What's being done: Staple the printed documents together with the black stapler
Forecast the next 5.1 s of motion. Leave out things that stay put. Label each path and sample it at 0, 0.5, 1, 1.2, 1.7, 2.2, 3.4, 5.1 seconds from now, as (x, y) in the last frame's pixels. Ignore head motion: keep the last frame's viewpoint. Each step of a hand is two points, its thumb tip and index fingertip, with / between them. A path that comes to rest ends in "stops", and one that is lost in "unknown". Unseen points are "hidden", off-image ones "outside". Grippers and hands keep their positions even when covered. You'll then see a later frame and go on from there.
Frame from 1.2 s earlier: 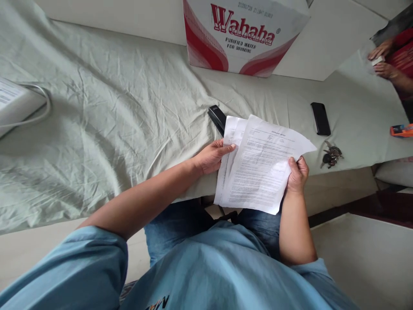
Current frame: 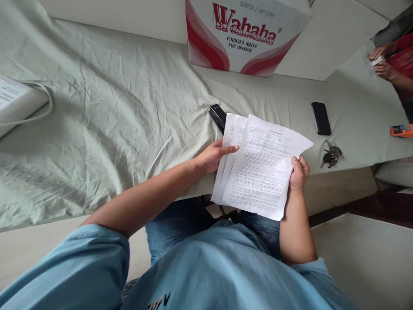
stack of printed white documents: (258, 165) (257, 166) (260, 170) (264, 174) (260, 173) (258, 168) (258, 171) (292, 157)
left hand: (241, 147)/(242, 146) (243, 153)/(241, 152) (241, 149)/(242, 149) (240, 150)/(242, 149) (238, 148)/(241, 149) (238, 140)/(240, 147) (237, 139)/(242, 148) (229, 149)/(229, 139)
right hand: (292, 157)/(292, 164) (290, 157)/(288, 156) (288, 164)/(289, 162) (292, 164)/(292, 161) (286, 163)/(286, 159) (286, 161)/(286, 158) (286, 157)/(285, 154) (283, 170)/(292, 154)

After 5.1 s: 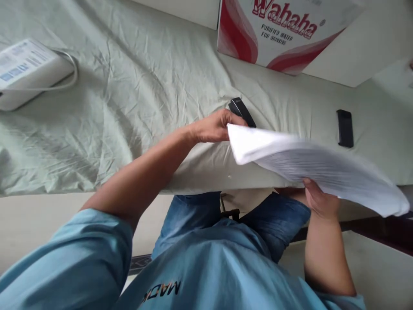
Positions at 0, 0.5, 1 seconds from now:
stack of printed white documents: (313, 165) (310, 156) (306, 164)
left hand: (247, 146)/(247, 137) (247, 140)/(245, 138) (249, 145)/(246, 145)

